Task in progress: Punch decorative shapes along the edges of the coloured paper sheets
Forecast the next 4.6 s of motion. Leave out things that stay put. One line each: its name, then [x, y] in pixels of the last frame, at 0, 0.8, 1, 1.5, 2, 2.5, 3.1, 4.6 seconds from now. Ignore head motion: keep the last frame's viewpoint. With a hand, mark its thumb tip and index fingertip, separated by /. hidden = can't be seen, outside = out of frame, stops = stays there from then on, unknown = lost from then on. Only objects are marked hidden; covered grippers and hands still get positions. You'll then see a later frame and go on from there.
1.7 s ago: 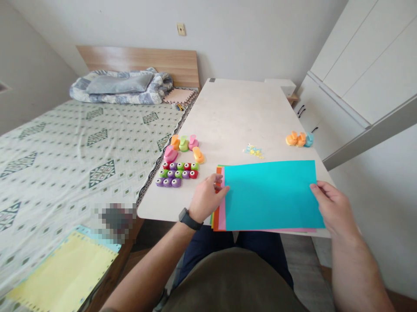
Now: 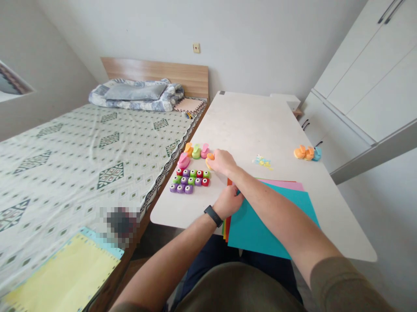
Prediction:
teal paper sheet: [270, 221] [273, 199] [275, 197] [275, 195] [275, 198] [275, 198] [274, 199] [276, 195]
orange craft punch: [210, 160] [269, 151] [267, 149] [266, 154] [262, 159] [261, 160] [260, 162] [277, 152]
left hand: [247, 193]/[249, 195] [262, 173]/[256, 181] [267, 172]/[260, 179] [264, 171]/[258, 181] [262, 173]/[254, 182] stops
right hand: [209, 159]/[213, 159] [271, 149]/[270, 142] [268, 147]/[266, 143] [271, 146]/[266, 150] [263, 149]/[259, 157] [263, 148]/[258, 158] [263, 149]/[258, 159] [282, 146]/[281, 147]

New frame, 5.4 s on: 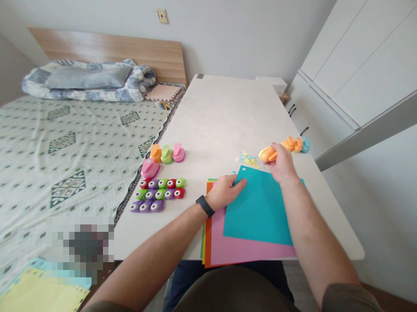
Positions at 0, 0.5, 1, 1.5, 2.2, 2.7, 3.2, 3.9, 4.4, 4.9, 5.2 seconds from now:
teal paper sheet: [262, 206] [262, 207] [264, 212] [264, 213] [261, 212] [260, 214] [259, 214] [256, 218] [256, 216] stops
orange craft punch: [268, 155] [271, 154] [276, 154] [279, 156] stops
pink craft punch: [179, 153] [179, 153] [179, 153] [179, 153] [179, 153] [179, 153] [179, 153] [179, 153] [178, 153] [187, 138] [240, 137]
left hand: [248, 181]/[239, 191] [248, 182]/[239, 191] [255, 197]/[251, 203] [255, 195]/[244, 203] [252, 190]/[243, 198] [253, 193]/[239, 200] [252, 192]/[243, 200] [247, 188]/[239, 198] unknown
right hand: [272, 143]/[271, 147] [273, 144]/[269, 147] [271, 153]/[277, 150] [274, 155]/[280, 152] [252, 154]/[247, 153] [245, 161]/[237, 168] [247, 154]/[239, 161] [200, 153]/[204, 147] [173, 151]/[182, 150] [184, 138]/[188, 139] [246, 133]/[248, 130]

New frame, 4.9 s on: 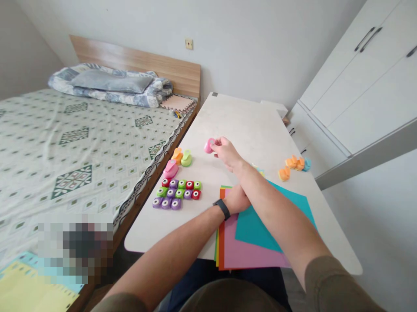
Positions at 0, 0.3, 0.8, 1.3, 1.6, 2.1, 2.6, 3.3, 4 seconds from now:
pink craft punch: [210, 146] [259, 149] [270, 169] [272, 171] [269, 175] [265, 177] [264, 178] stops
right hand: [210, 145]/[214, 146] [266, 146]/[267, 145] [274, 159]/[269, 163] [278, 162]/[272, 169] [275, 163]/[271, 176] [273, 165]/[266, 179] [271, 165]/[265, 180] [269, 165]/[266, 180] [268, 166]/[262, 177]

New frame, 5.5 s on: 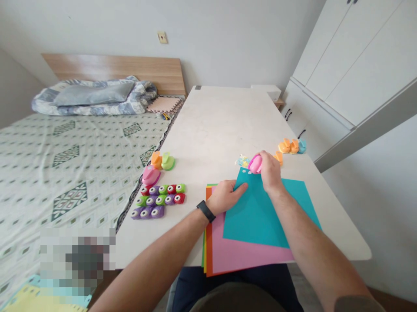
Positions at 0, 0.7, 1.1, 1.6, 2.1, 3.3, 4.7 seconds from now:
orange craft punch: [279, 158] [279, 158] [279, 158] [279, 158] [279, 158] [275, 161] [272, 145]
pink craft punch: [255, 163] [260, 160] [257, 158] [258, 157] [291, 147] hidden [278, 157]
right hand: [263, 151]/[256, 162] [268, 148]/[262, 157] [264, 148]/[261, 152] [266, 147]/[262, 151] [286, 149]/[288, 142] [275, 157]/[279, 152] [287, 154]/[290, 155]

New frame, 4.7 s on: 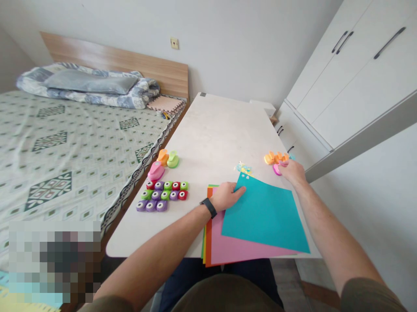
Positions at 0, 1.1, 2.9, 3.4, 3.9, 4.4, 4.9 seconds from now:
pink craft punch: [156, 171] [156, 171] [156, 169] [214, 151] [260, 163] [256, 169] [255, 171]
right hand: [279, 165]/[282, 166] [274, 160]/[279, 159] [154, 176]/[159, 163] [214, 158]/[221, 146] [261, 165]/[264, 156] [257, 171]/[257, 162] [257, 169]/[255, 163]

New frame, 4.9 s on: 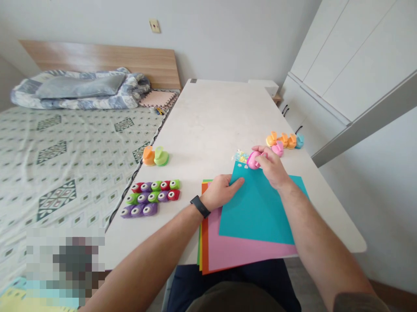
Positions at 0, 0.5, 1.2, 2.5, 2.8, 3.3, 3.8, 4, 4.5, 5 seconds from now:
right hand: [256, 157]/[253, 149] [256, 155]/[252, 158] [256, 158]/[252, 164] [255, 152]/[248, 159] stops

